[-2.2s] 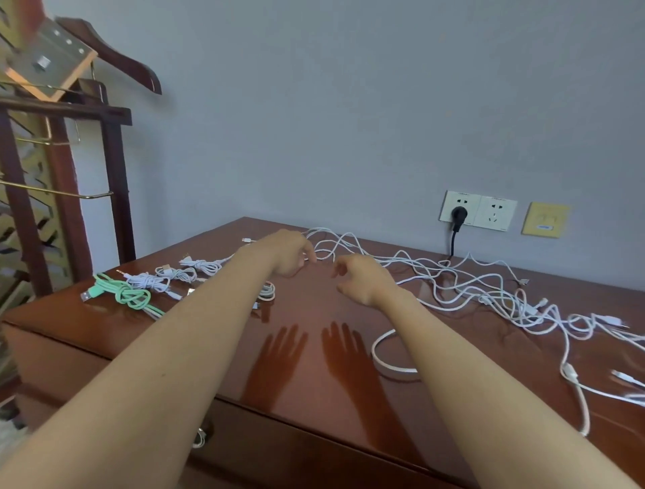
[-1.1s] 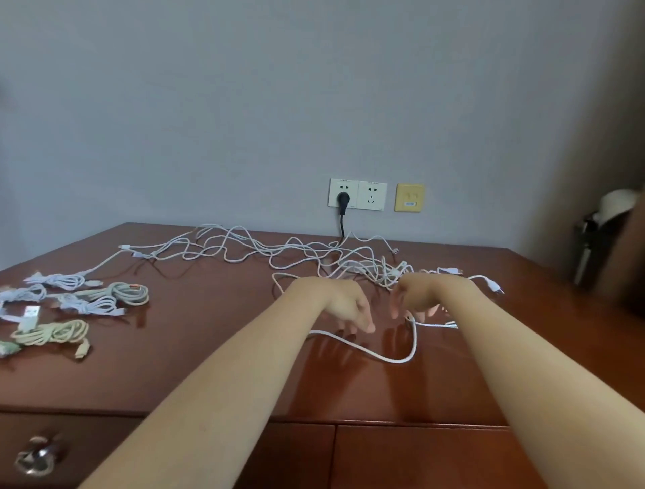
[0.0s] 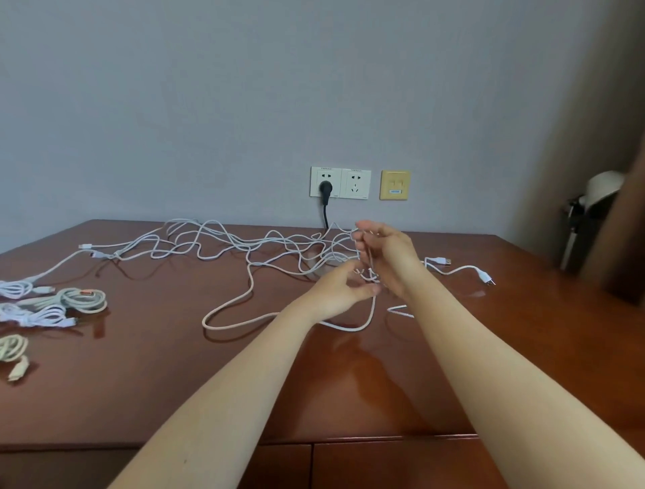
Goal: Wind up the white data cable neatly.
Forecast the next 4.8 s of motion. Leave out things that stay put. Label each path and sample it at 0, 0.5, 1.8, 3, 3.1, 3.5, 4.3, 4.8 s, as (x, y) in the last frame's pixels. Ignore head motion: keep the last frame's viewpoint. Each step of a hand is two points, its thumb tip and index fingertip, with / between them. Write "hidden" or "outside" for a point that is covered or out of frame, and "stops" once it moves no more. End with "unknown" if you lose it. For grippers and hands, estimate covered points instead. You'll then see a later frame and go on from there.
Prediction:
thin white data cable: (371, 270) (376, 288) (337, 262) (289, 268) (288, 268) (292, 279) (319, 278) (312, 272)
left hand: (382, 284)/(375, 267) (360, 268)/(366, 279) (325, 235)/(330, 256) (269, 229)/(289, 237) (268, 231)/(288, 239) (282, 233)/(296, 248) (337, 260)/(331, 275) (316, 248)/(321, 273)
right hand: (365, 243)/(354, 229) (386, 253)/(372, 238) (340, 245)/(339, 246) (293, 278)/(293, 283) (297, 276)/(296, 281) (291, 285)/(288, 285) (326, 266)/(329, 264) (324, 244)/(321, 248)

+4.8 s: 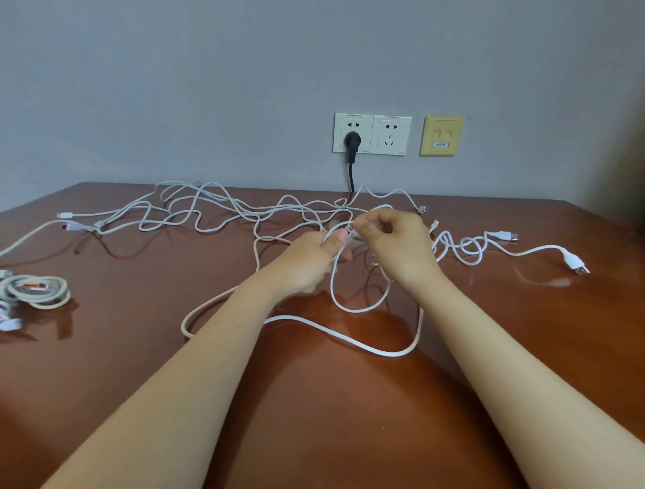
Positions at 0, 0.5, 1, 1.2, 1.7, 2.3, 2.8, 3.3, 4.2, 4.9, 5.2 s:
thin white data cable: (343, 264) (327, 254) (328, 244) (329, 241) (313, 242) (294, 250) (299, 256) (289, 246) (327, 254) (330, 256) (320, 243)
left hand: (345, 222)/(352, 257) (312, 202)/(322, 229) (320, 202)/(338, 220) (324, 210)/(337, 224) (300, 198)/(315, 205) (273, 193)/(286, 203) (295, 186)/(308, 213) (268, 177)/(286, 200) (314, 176)/(353, 242) (352, 225)/(356, 249) (320, 207)/(330, 228)
right hand: (357, 216)/(352, 222) (353, 221)/(347, 231) (339, 240)/(325, 246) (341, 237)/(331, 241) (326, 231)/(341, 236) (343, 260)/(335, 264) (332, 255)/(318, 267) (333, 272)/(331, 276) (325, 235)/(335, 227) (356, 216)/(352, 229) (364, 232)/(359, 245)

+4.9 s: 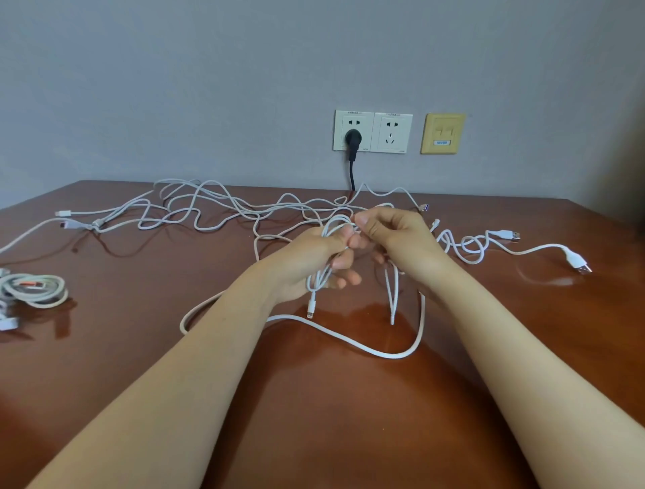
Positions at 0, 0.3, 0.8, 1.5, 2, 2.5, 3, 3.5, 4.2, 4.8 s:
thin white data cable: (331, 254) (320, 241) (318, 229) (304, 233) (284, 243) (299, 247) (331, 272) (328, 269) (322, 239) (333, 225)
left hand: (352, 223)/(357, 248) (320, 205)/(330, 226) (325, 197)/(337, 223) (296, 195)/(310, 213) (266, 192)/(279, 201) (300, 196)/(313, 220) (383, 235)/(369, 262) (358, 257)/(358, 275) (335, 206)/(362, 227) (347, 213)/(367, 223)
right hand: (357, 214)/(353, 227) (364, 230)/(360, 243) (329, 244)/(324, 259) (325, 245)/(326, 246) (339, 250)/(343, 257) (353, 255)/(335, 255) (346, 249)/(362, 240) (372, 234)/(361, 236) (368, 206)/(364, 222) (346, 226)/(339, 252)

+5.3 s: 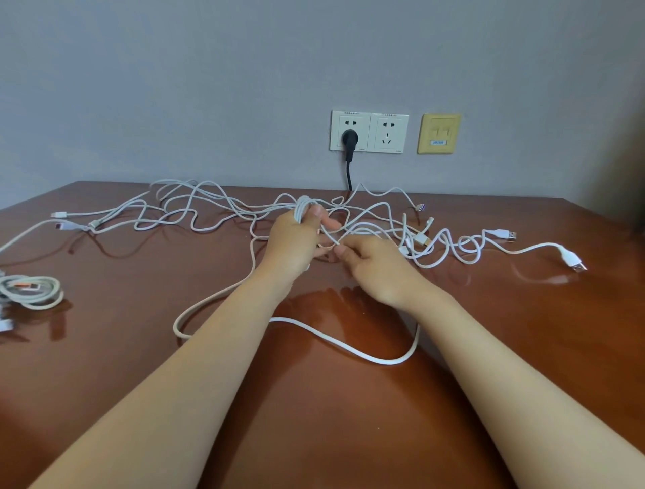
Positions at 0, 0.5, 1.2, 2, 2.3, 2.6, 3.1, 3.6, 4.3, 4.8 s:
thin white data cable: (310, 220) (281, 240) (303, 241) (315, 246) (320, 248) (324, 250) (335, 246) (361, 225) (366, 222) (360, 225)
left hand: (313, 203)/(330, 220) (264, 195)/(276, 201) (311, 188)/(321, 208) unknown
right hand: (335, 244)/(330, 264) (333, 243)/(339, 267) (320, 238)/(317, 250) unknown

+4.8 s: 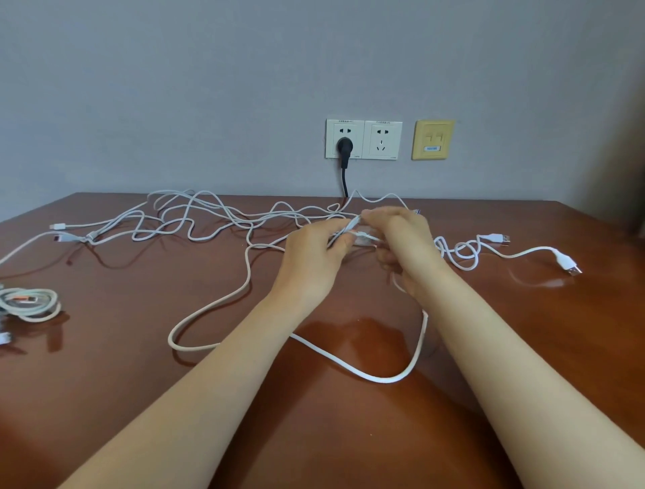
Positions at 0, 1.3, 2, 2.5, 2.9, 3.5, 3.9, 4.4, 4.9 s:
thin white data cable: (353, 232) (336, 228) (328, 239) (342, 256) (355, 256) (356, 233) (344, 229) (334, 237) (339, 247)
left hand: (349, 227)/(361, 217) (327, 223)/(330, 223) (327, 238)/(334, 235) (343, 249)/(345, 255) (360, 259)/(359, 266) (341, 240)/(351, 235) (332, 230)/(332, 222) (333, 237)/(332, 226) (346, 254)/(343, 250)
right hand: (362, 214)/(364, 217) (312, 244)/(308, 240) (331, 240)/(320, 234) (343, 232)/(338, 238) (345, 242)/(350, 244) (354, 240)/(352, 240) (339, 249)/(344, 272) (342, 240)/(339, 239) (350, 235)/(344, 242)

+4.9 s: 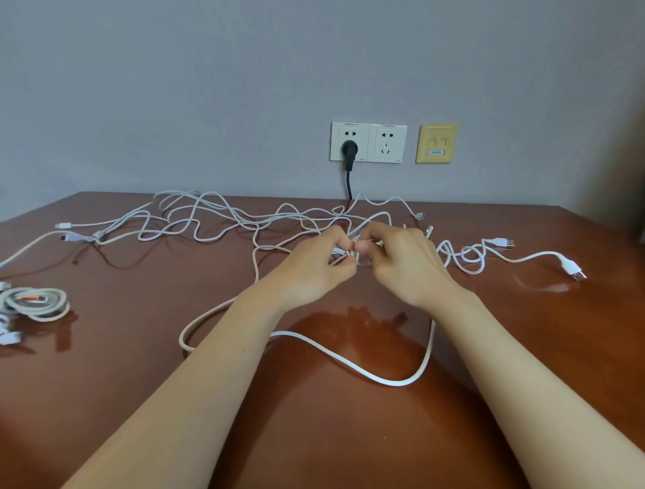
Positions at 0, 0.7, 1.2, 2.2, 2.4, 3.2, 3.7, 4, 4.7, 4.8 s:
thin white data cable: (349, 250) (364, 257) (383, 264) (335, 241) (341, 254) (374, 243) (348, 222) (350, 227) (370, 223) (369, 223)
left hand: (356, 257)/(352, 253) (372, 260)/(368, 258) (385, 264)/(381, 262) (337, 232)/(336, 223) (344, 256)/(351, 250) (364, 245)/(363, 250) (340, 215)/(357, 215) (342, 222)/(361, 214) (367, 226)/(370, 236) (365, 227)/(373, 229)
right hand: (359, 238)/(353, 245) (368, 235)/(384, 236) (377, 246)/(372, 253) (342, 256)/(343, 258) (342, 254)/(339, 255) (363, 232)/(361, 240) (366, 214)/(358, 218) (364, 220)/(358, 220) (375, 233)/(373, 233) (371, 227)/(378, 225)

